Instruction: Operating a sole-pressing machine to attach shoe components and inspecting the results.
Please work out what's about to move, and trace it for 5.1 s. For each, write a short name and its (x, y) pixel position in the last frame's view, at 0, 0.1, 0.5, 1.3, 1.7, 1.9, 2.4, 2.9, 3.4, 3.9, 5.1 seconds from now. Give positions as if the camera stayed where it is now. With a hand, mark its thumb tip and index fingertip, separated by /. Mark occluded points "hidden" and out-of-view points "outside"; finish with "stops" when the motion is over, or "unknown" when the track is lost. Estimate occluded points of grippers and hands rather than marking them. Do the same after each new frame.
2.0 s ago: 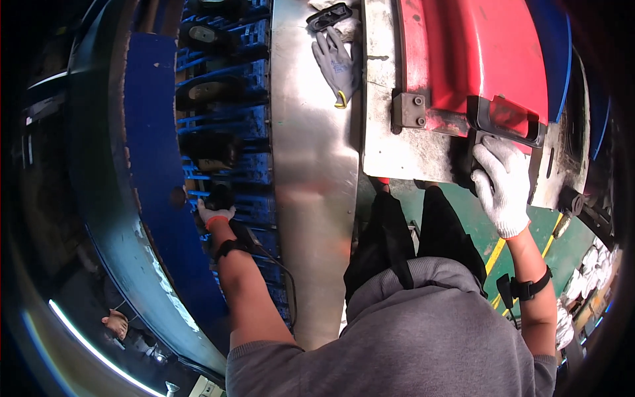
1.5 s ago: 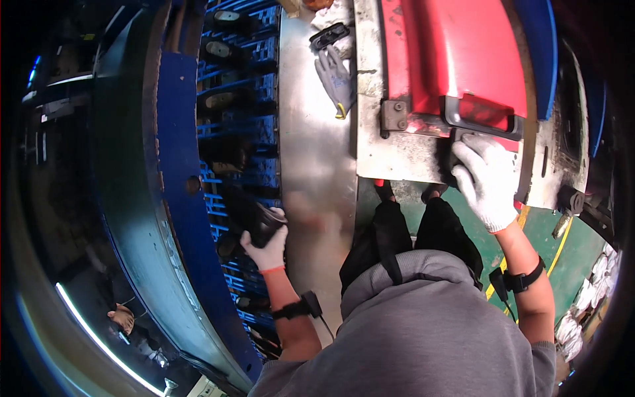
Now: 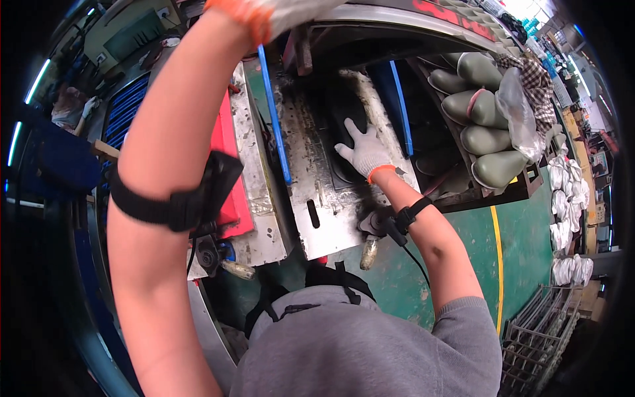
red press lid with grey round label: (228, 164) (228, 164) (228, 164) (228, 164) (228, 164) (228, 164) (202, 159) (204, 153) (211, 149) (205, 156) (208, 166)
red press lid with white round label: (397, 22) (393, 17) (410, 49) (350, 127) (348, 125) (339, 146) stops
cam lock lever with taped handle: (372, 236) (372, 236) (372, 236) (382, 236) (394, 225) stops
black shoe: (344, 124) (340, 120) (358, 141) hidden hidden hidden hidden hidden hidden hidden hidden
left hand: outside outside (410, 17)/outside (353, 209)/(374, 200) (352, 216)/(372, 196) (319, 222)/(329, 200) (220, 234)/(210, 226) (230, 232)/(220, 216) (236, 231)/(227, 224) (234, 230)/(222, 235) (237, 232)/(226, 233)
right hand: (338, 149)/(350, 121) (344, 148)/(358, 123) (406, 192)/(408, 188) (394, 245)/(375, 251) (411, 236)/(394, 239) (348, 248)/(342, 255) (226, 269)/(239, 256) (229, 264)/(239, 249) (234, 265)/(245, 250) stops

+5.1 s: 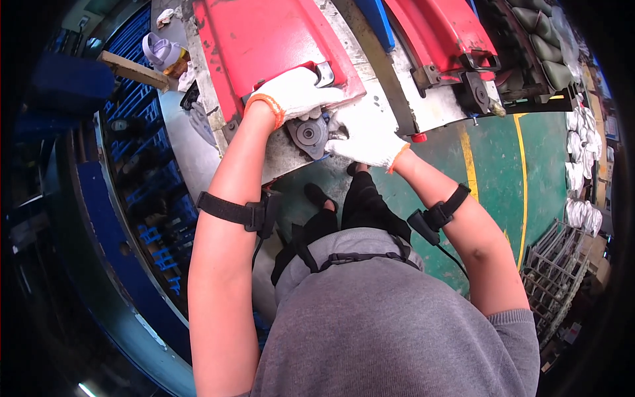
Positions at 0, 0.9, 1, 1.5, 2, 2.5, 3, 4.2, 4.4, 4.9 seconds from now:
red press lid with grey round label: (268, 45) (266, 39) (267, 38) (268, 34) (270, 26) outside outside hidden hidden hidden
cam lock lever with blue base: (319, 134) (316, 135) (316, 135) (318, 156) (307, 153) (309, 164) stops
black shoe: hidden hidden hidden hidden hidden (279, 60) (290, 49) (160, 242) (166, 235) (168, 231)
black shoe: hidden hidden hidden hidden hidden hidden hidden hidden (184, 278) (188, 260)
left hand: (343, 98)/(319, 107) (343, 98)/(320, 107) (343, 97)/(321, 106) (341, 96)/(319, 104) (328, 90)/(305, 84) outside unknown
right hand: (329, 146)/(336, 131) (322, 152)/(330, 155) (320, 155)/(326, 157) (304, 167)/(309, 180) (304, 178)/(312, 188) (296, 50)/(302, 29) (280, 51)/(286, 7) (294, 132)/(282, 124) (303, 129)/(293, 120) (308, 128)/(298, 120)

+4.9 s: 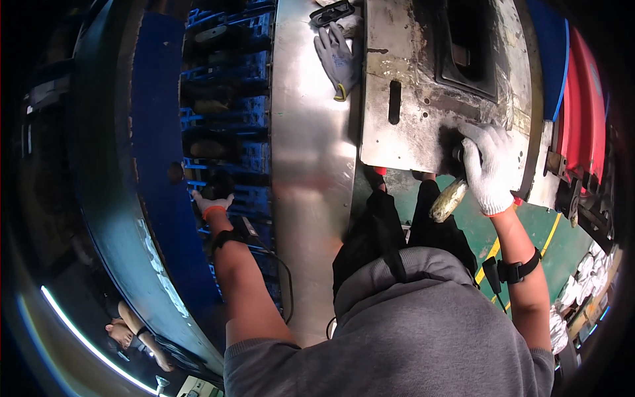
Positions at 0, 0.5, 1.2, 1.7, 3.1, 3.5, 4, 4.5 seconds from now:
red press lid with grey round label: hidden hidden hidden hidden (459, 12) (467, 16) (479, 20) (479, 20)
cam lock lever with blue base: (456, 189) (456, 189) (456, 189) (456, 189) (467, 176) (484, 170) stops
cam lock lever with taped handle: (573, 210) (573, 210) (573, 210) (573, 210) (573, 210) (573, 210) (565, 199) (557, 202)
black shoe: (216, 186) (238, 208) (494, 25) (469, 17) hidden hidden hidden hidden
left hand: (190, 194)/(202, 193) (235, 227)/(239, 195) unknown
right hand: (469, 143)/(465, 128) (460, 142)/(457, 129) (482, 30)/(493, 5) (430, 30)/outside (444, 192)/(435, 193) (497, 171)/(490, 176) (572, 197)/(571, 197) (545, 218)/(552, 209)

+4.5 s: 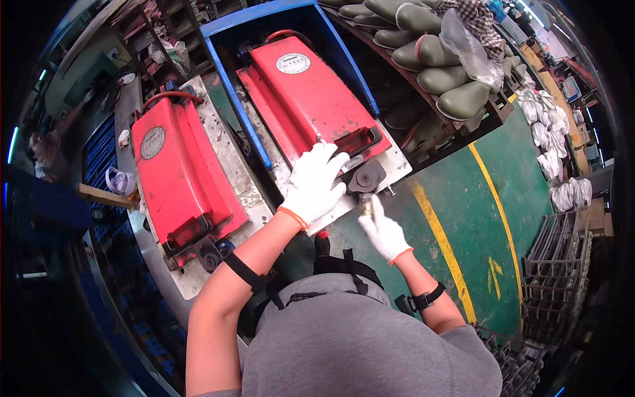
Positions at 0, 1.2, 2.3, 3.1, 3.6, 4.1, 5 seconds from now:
red press lid with white round label: (310, 102) outside stops
black shoe: hidden (315, 122) (180, 335) (152, 328) (152, 328) (152, 328) hidden
black shoe: hidden hidden hidden (186, 367) (189, 369) (180, 347) (300, 109)
left hand: (340, 184)/(343, 157) (246, 105)/(223, 80) (173, 331)/(175, 330) (176, 376)/(185, 377) (177, 373)/(180, 366) (178, 360)/(185, 343) (228, 166)/(200, 119)
right hand: (363, 217)/(377, 197) (333, 111)/(318, 117) (248, 258)/(223, 247) (260, 254)/(235, 240) (255, 255)/(231, 240) (242, 264)/(226, 248) (308, 130)/(312, 101)

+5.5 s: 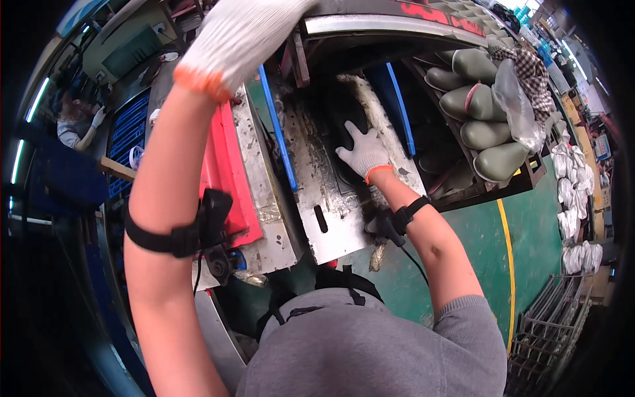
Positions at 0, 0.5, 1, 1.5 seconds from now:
red press lid with white round label: (392, 22) (390, 24) (379, 108) (347, 131)
left hand: outside outside (371, 126)/(388, 95) (354, 204)/(369, 194)
right hand: (340, 152)/(349, 123) (339, 151)/(352, 124) (407, 180)/(410, 173) (394, 250)/(377, 254)

